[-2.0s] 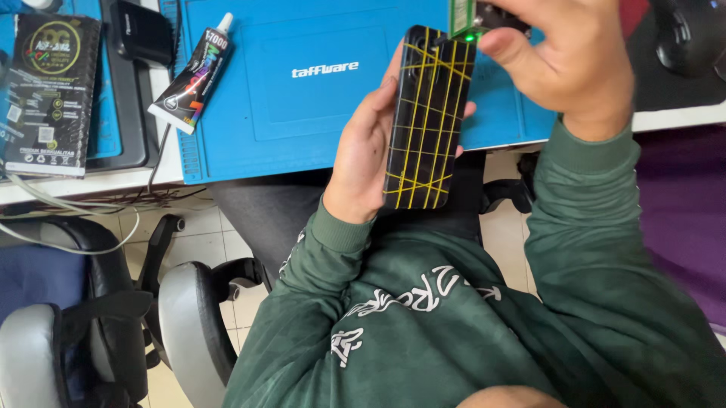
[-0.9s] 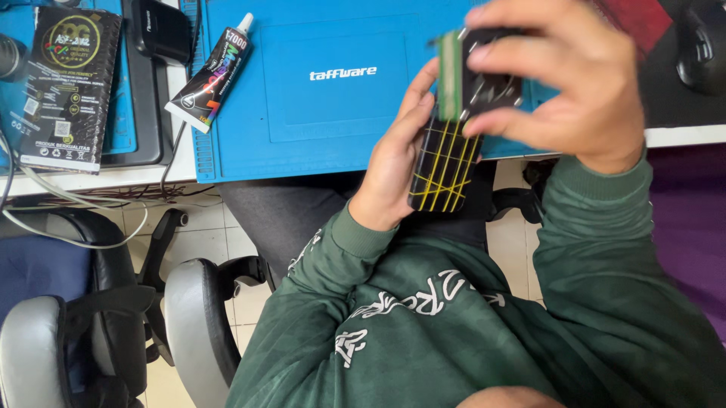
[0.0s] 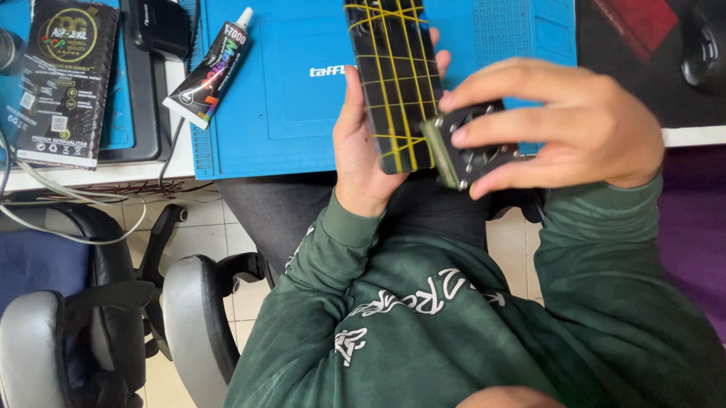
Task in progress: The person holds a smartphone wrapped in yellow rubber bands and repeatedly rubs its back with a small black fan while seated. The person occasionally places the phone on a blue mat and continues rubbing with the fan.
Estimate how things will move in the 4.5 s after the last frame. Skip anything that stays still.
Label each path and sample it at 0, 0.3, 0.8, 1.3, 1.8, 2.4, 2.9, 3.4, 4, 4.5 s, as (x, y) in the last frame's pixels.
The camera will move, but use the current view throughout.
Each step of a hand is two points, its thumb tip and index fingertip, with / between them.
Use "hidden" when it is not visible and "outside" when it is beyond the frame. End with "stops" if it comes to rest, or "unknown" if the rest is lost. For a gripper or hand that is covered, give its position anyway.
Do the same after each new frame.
black smartphone wrapped in yellow rubber bands: (395, 77) (413, 92) (421, 93) (418, 91) (416, 91) (428, 90) (438, 101) (453, 128) (434, 100) (424, 110)
small black square fan with green edge: (472, 144) (476, 148) (485, 142) (507, 97) (473, 173) (452, 171) (459, 165) (548, 42) (446, 181) (543, 24)
left hand: (345, 72)/(401, 35) (390, 87)/(414, 55) (401, 93)/(375, 34) (377, 80)/(387, 23) (376, 74)/(400, 31) (387, 77)/(412, 38) (411, 87)/(431, 51) (428, 97)/(466, 70) (405, 84)/(440, 57) (378, 76)/(451, 68)
right hand: (479, 198)/(463, 134) (482, 206)/(478, 132) (492, 200)/(494, 120) (493, 156)/(522, 68) (487, 224)/(465, 165) (462, 213)/(447, 156) (464, 210)/(457, 159) (513, 99)/(550, 29) (457, 223)/(443, 175) (528, 79)/(570, 3)

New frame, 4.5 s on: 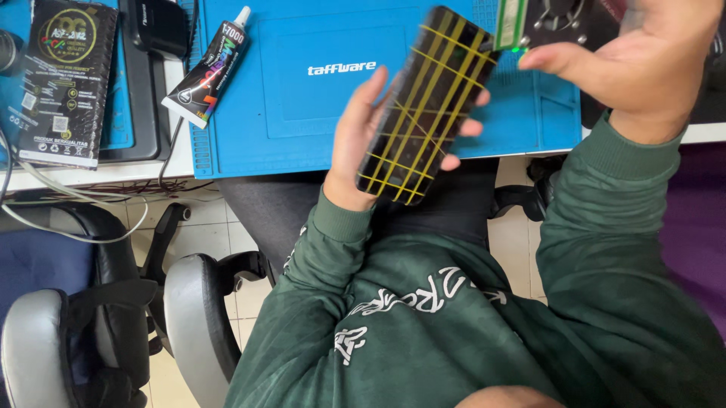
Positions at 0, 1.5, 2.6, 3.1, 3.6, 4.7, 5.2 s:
black smartphone wrapped in yellow rubber bands: (427, 107) (425, 93) (457, 126) (436, 101) (435, 90) (415, 87) (474, 134)
small black square fan with green edge: (549, 18) (479, 103) (499, 75) (568, 14) (471, 141) (468, 148) (522, 35)
left hand: (380, 72)/(454, 63) (382, 72)/(429, 52) (438, 107)/(450, 62) (378, 78)/(451, 58) (399, 86)/(424, 47) (370, 79)/(416, 45) (449, 107)/(473, 74)
right hand: (533, 74)/outside (474, 155)/(485, 82) (491, 136)/(533, 39) (551, 61)/outside (469, 188)/(466, 120) (470, 204)/(460, 129) (512, 83)/(555, 14)

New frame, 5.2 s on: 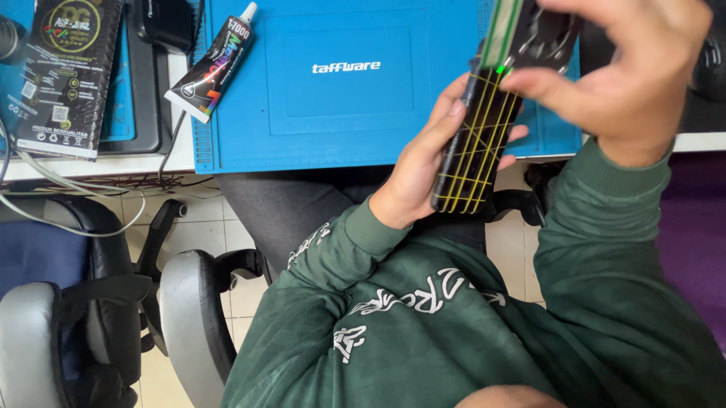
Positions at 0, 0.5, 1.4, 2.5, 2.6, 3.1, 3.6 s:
black smartphone wrapped in yellow rubber bands: (479, 134) (426, 94) (460, 104) (447, 94) (449, 88) (432, 85) (418, 73)
small black square fan with green edge: (531, 34) (503, 84) (595, 51) (511, 153) (495, 157) (499, 52) (472, 89)
left hand: (455, 106)/(479, 73) (384, 84)/(410, 39) (399, 91)/(462, 61) (392, 86)/(450, 60) (401, 81)/(448, 48) (413, 74)/(423, 40) (409, 73)/(403, 31)
right hand: (519, 83)/(565, 14) (497, 135)/(517, 61) (580, 97)/(604, 67) (513, 201)/(528, 126) (492, 215)/(491, 138) (480, 104)/(513, 25) (462, 138)/(469, 71)

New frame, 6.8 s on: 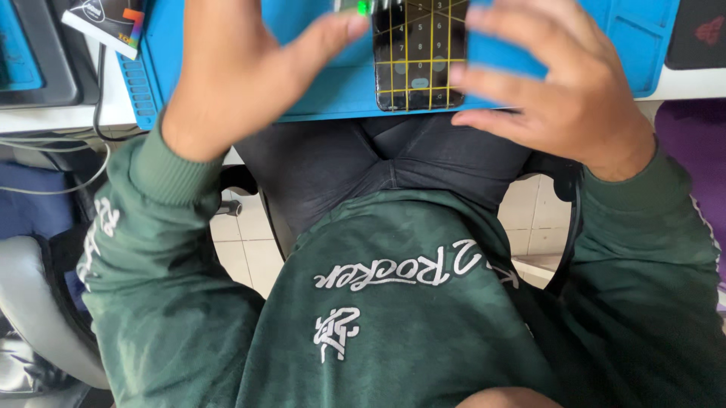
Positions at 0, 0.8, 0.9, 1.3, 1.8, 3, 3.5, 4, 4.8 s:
black smartphone wrapped in yellow rubber bands: (421, 20) outside stops
small black square fan with green edge: (356, 5) (294, 88) (297, 98) (331, 126) (339, 127) outside hidden hidden (467, 90)
left hand: (331, 46)/outside (296, 142)/(229, 49) (300, 146)/(233, 56) (324, 165)/(284, 83) (328, 167)/(295, 88) (324, 55)/outside unknown
right hand: (462, 118)/(461, 68) (480, 98)/(418, 111) (477, 99)/(420, 116) (474, 107)/(427, 118) (468, 98)/(409, 116) outside (552, 3)/outside stops

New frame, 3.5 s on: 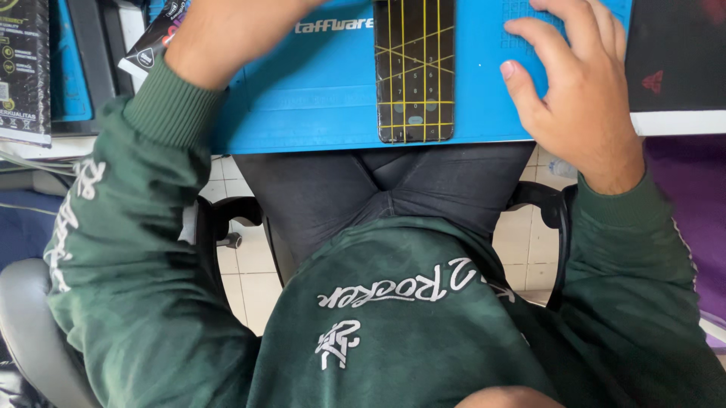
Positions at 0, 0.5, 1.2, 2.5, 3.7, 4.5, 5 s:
black smartphone wrapped in yellow rubber bands: (415, 51) (415, 51) (415, 51) (415, 51) (441, 48) (416, 30) (471, 68)
small black square fan with green edge: hidden hidden (444, 140) hidden (510, 42) (674, 57) (490, 212)
right hand: (513, 70)/(517, 42) (512, 70)/(515, 42) (516, 70)/(519, 44) (510, 73)/(513, 40) (474, 82)/outside (671, 173)/outside (459, 250)/(474, 184)

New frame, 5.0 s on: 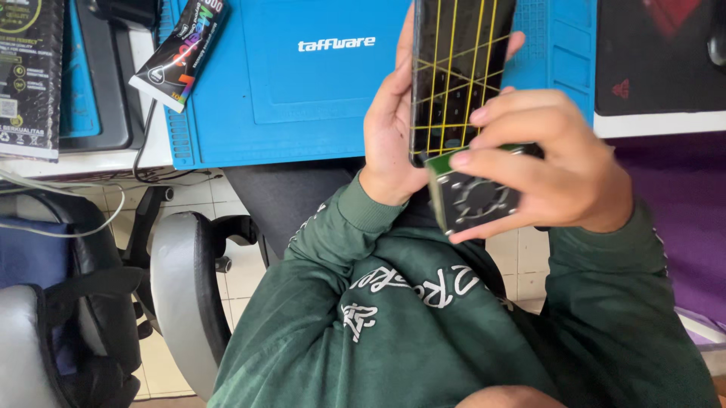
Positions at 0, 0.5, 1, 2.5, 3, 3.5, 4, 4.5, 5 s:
black smartphone wrapped in yellow rubber bands: (459, 62) (479, 94) (496, 83) (477, 70) (438, 59) (495, 79) (482, 81) (444, 62) (501, 113)
small black square fan with green edge: (482, 188) (539, 76) (628, 29) (619, 25) (541, 141) (524, 113) (637, 19) (510, 154) (612, 34)
left hand: (407, 60)/outside (455, 86)/(481, 38) (433, 71)/(471, 19) (413, 61)/(445, 8) (387, 61)/(408, 4) (456, 90)/(472, 44) (420, 67)/(452, 10) (392, 58)/(415, 2) (472, 96)/(499, 54)
right hand: (455, 228)/(467, 160) (488, 136)/(562, 23) (589, 70)/outside (578, 80)/outside (528, 192)/(534, 97) (497, 166)/(551, 66) (587, 83)/outside (506, 216)/(501, 114) (556, 103)/outside

